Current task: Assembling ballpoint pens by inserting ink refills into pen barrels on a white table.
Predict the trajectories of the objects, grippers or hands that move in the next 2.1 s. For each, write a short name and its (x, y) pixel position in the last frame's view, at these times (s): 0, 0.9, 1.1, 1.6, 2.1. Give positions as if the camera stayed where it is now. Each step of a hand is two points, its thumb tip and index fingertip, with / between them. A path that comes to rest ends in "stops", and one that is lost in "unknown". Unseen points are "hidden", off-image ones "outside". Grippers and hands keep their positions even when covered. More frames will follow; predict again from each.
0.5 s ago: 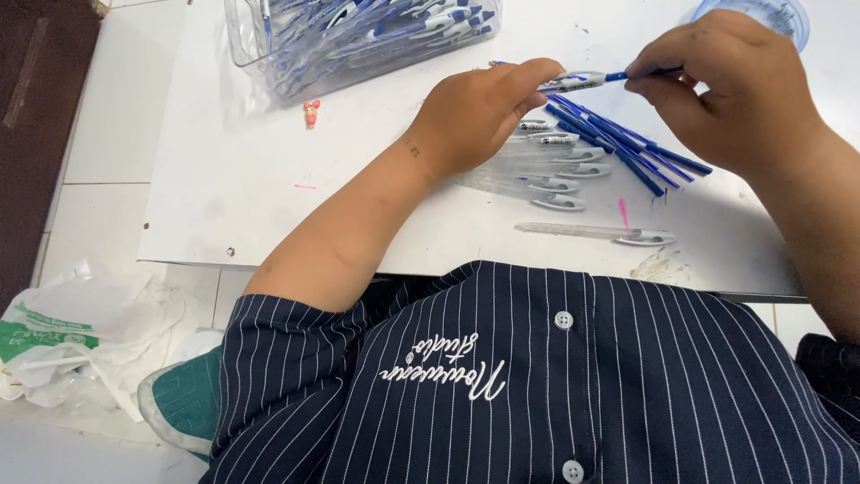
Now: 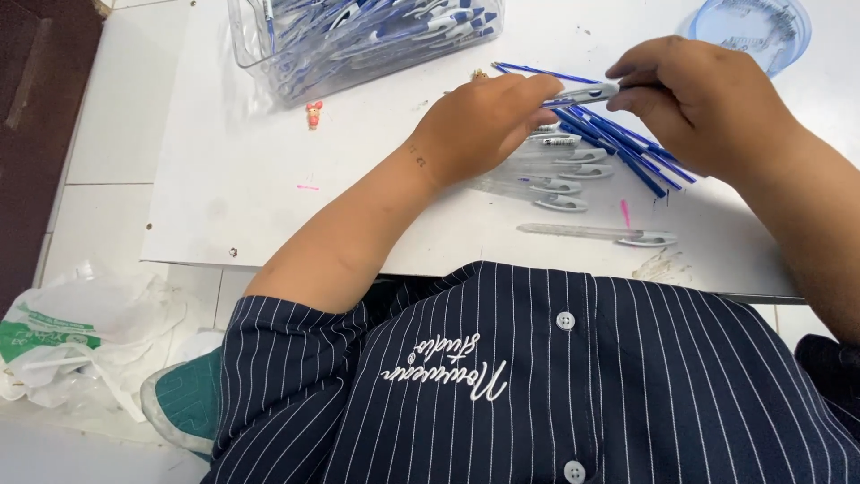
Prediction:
clear pen barrel with white clip: (564, 98) (558, 86) (557, 85) (556, 76) (559, 83)
left hand: (550, 118)/(552, 97) (545, 104)/(539, 93) (543, 102)/(536, 91) (543, 92)/(534, 83) (542, 95)/(534, 90)
right hand: (623, 98)/(619, 73) (668, 59)/(654, 80) (665, 60)/(658, 91) (654, 66)/(653, 61) (659, 68)/(648, 98)

